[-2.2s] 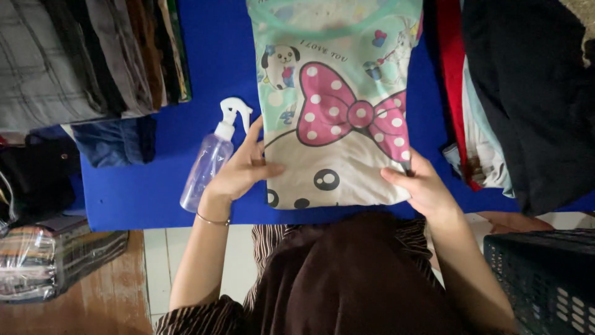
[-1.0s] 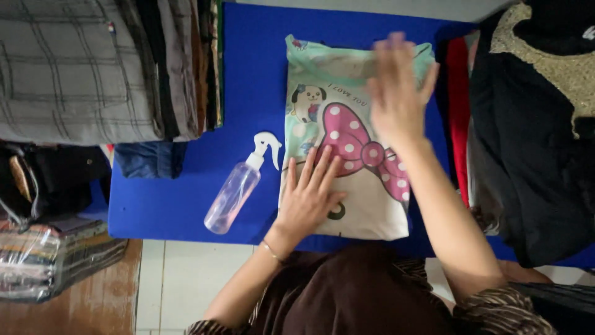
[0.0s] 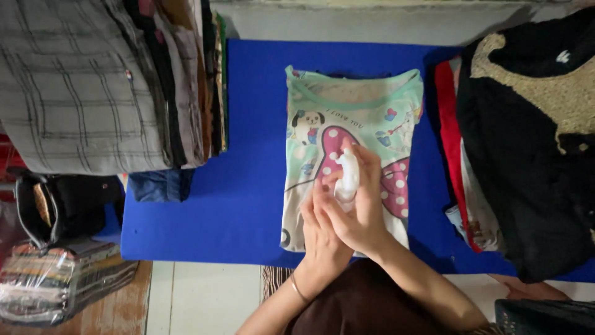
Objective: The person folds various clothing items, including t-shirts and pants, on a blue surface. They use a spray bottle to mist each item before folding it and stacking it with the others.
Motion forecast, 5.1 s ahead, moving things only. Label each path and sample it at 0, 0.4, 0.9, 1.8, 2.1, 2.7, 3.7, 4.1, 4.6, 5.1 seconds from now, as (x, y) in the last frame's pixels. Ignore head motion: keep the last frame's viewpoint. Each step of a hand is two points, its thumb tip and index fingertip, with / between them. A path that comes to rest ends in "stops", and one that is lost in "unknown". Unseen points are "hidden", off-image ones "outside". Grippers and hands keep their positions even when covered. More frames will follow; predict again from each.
mint and white t-shirt with pink bow print: (350, 160) (350, 160) (350, 160) (368, 171) (383, 181) (408, 190) (366, 155) (366, 149) (360, 166) (360, 166)
clear spray bottle with white trigger: (346, 188) (392, 172) (388, 243) (460, 245) (466, 209) (452, 210) (397, 187) (339, 181) (358, 191) (377, 203)
left hand: (351, 215)/(324, 185) (354, 222)/(313, 174) (306, 188)/(284, 160) (443, 98)/(442, 60) (434, 105)/(434, 88) (390, 123)/(394, 114) (343, 87)/(330, 70) (396, 101)/(406, 79) (347, 154)/(337, 117) (302, 189)/(286, 157)
right hand: (324, 190)/(343, 147) (363, 140)/(368, 135) (362, 242)/(366, 225) (418, 243)/(427, 226) (412, 210)/(422, 187) (418, 182)/(419, 172) (367, 193)/(370, 166) (332, 197)/(333, 167) (386, 151)/(414, 116) (233, 188)/(213, 146)

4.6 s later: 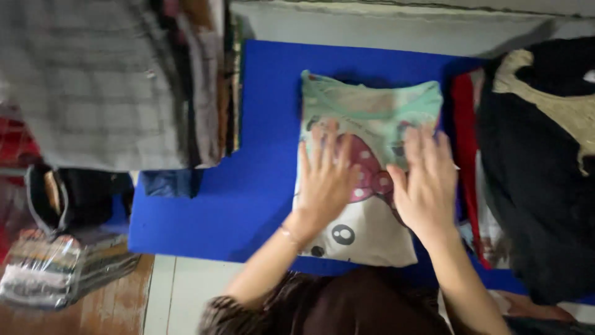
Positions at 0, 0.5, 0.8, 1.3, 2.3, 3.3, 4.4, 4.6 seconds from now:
clear spray bottle with white trigger: (369, 203) (409, 207) stops
folded gray plaid pants: (93, 84) (93, 84) (93, 84) (83, 140) (364, 143) (336, 138) stops
folded black pants: (177, 93) (177, 93) (177, 93) (177, 93) (177, 93) (177, 93) (177, 93) (101, 143)
left hand: (352, 166)/(344, 129) (307, 198)/(292, 167) (195, 224)/(198, 210) (142, 198)/(165, 172) (326, 145)/(316, 117) (344, 120)/(330, 86) (183, 232)/(186, 219) (160, 223)/(180, 203)
right hand: (391, 164)/(420, 131) (240, 197)/(223, 155) (161, 203)/(123, 176) (149, 183)/(122, 182) (407, 151)/(438, 117) (383, 146)/(395, 108) (136, 203)/(107, 181) (139, 194)/(119, 180)

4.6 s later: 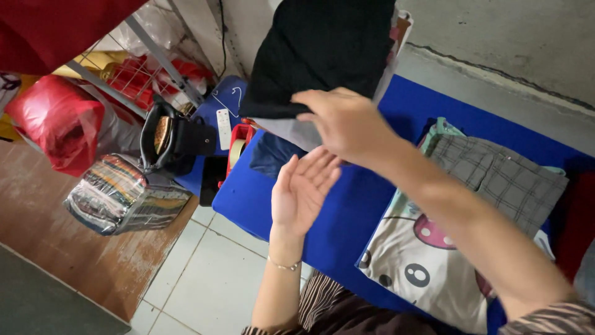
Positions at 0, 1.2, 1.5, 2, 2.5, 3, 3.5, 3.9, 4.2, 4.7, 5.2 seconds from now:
clear spray bottle with white trigger: (543, 247) (543, 247) (543, 247) (543, 247) (543, 247) (543, 247) (543, 247) (543, 247) (543, 247) (507, 235) (446, 292)
folded black pants: (321, 56) (435, 214) (435, 213) (436, 216) (439, 224) (439, 224) (482, 226) (571, 223) stops
left hand: (294, 158)/(321, 147) (371, 183)/(388, 180) (396, 217)/(393, 192) (409, 196)/(398, 180) (426, 205)/(426, 179) (430, 208)/(435, 180) (437, 187)/(431, 184) (443, 196)/(433, 173) (447, 241)/(457, 205) (429, 206)/(438, 183) (401, 190)/(399, 169)
right hand: (308, 122)/(300, 100) (470, 247)/(476, 232) (466, 246)/(502, 230) (453, 256)/(488, 224) (456, 244)/(493, 219) (472, 233)/(493, 223) (482, 225)/(490, 221) (482, 229)/(500, 218) (445, 229)/(471, 211) (504, 230)/(555, 211) (452, 280)/(469, 255)

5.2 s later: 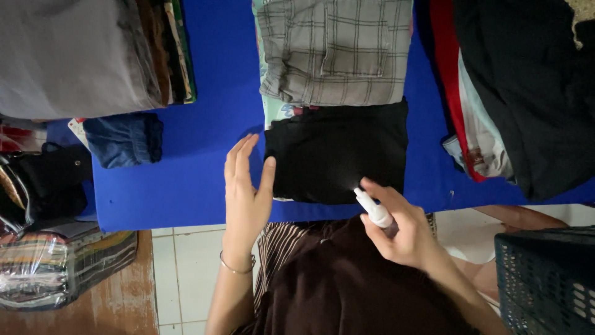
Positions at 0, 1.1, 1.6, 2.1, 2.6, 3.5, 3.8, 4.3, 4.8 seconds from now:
clear spray bottle with white trigger: (383, 219) (380, 123) (435, 169) (325, 160) (364, 129) (403, 157) (400, 172) (411, 196) (418, 158)
folded gray plaid pants: (335, 51) (335, 51) (335, 51) (346, 64) (324, 70) (328, 57) stops
left hand: (270, 160)/(257, 138) (263, 106)/(237, 79) (297, 94)/(258, 55) (330, 34)/outside (272, 79)/(247, 46) (276, 72)/(260, 46) (277, 72)/(261, 45) (280, 78)/(265, 48) (316, 64)/(295, 12)
right hand: (371, 215)/(374, 182) (349, 101)/(362, 72) (415, 150)/(431, 116) (310, 165)/(313, 133) (333, 122)/(339, 96) (385, 139)/(388, 119) (380, 162)/(382, 143) (386, 202)/(388, 178) (337, 85)/(366, 33)

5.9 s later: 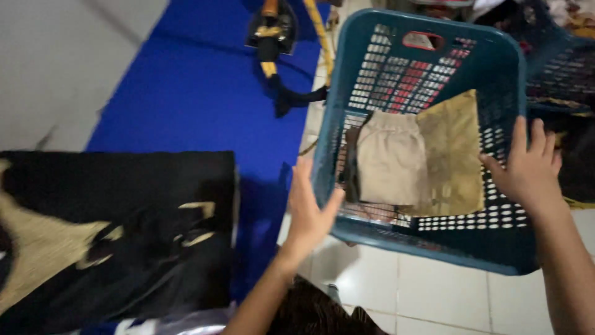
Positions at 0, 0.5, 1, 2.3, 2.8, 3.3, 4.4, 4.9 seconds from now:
teal plastic laundry basket: (430, 144) (467, 149) (456, 152) outside stops
folded beige elastic-waist pants: (390, 160) (390, 160) (390, 160) (399, 134) (196, 223) outside outside outside
left hand: (341, 197)/(317, 162) (360, 197)/(333, 156) (344, 168)/(339, 155) (378, 204)/(377, 187) (290, 188)/(333, 166) outside/(258, 286) outside outside
right hand: (476, 165)/(505, 127) (536, 211)/(575, 180) (525, 206)/(562, 186) (415, 147)/(407, 132) (406, 231)/(358, 223) (329, 195)/(310, 182) outside outside

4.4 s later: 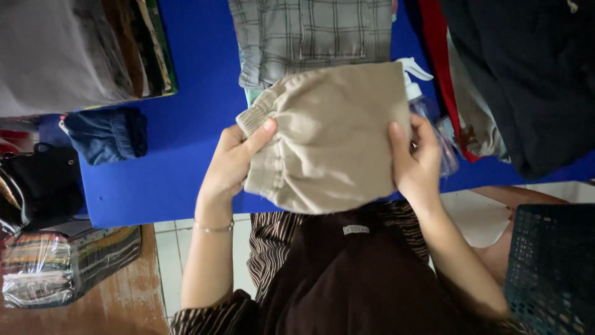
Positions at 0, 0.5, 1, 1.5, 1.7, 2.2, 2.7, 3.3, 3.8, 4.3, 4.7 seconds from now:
clear spray bottle with white trigger: (428, 121) (428, 121) (428, 121) (428, 121) (428, 121) (428, 121) (428, 121) (417, 98) (429, 165) (411, 163) (434, 149)
folded beige elastic-waist pants: (330, 138) (329, 123) (340, 132) (329, 144) (323, 128) (328, 117) (328, 125) (328, 125) (328, 125) (318, 135) (305, 141)
left hand: (269, 124)/(281, 120) (282, 120)/(255, 105) (290, 135)/(277, 111) (296, 138)/(288, 110) (288, 113)/(276, 101) (290, 99)/(285, 90) (336, 128)/(326, 96) (359, 141)/(349, 96) (260, 134)/(228, 109) (272, 148)/(249, 130) (244, 152)/(237, 140)
right hand: (391, 126)/(394, 118) (389, 115)/(409, 98) (394, 125)/(405, 107) (401, 126)/(402, 110) (390, 127)/(403, 101) (391, 169)/(378, 139) (368, 104)/(371, 64) (407, 91)/(415, 63) (426, 131)/(408, 115) (401, 133)/(386, 121) (428, 118)/(397, 100)

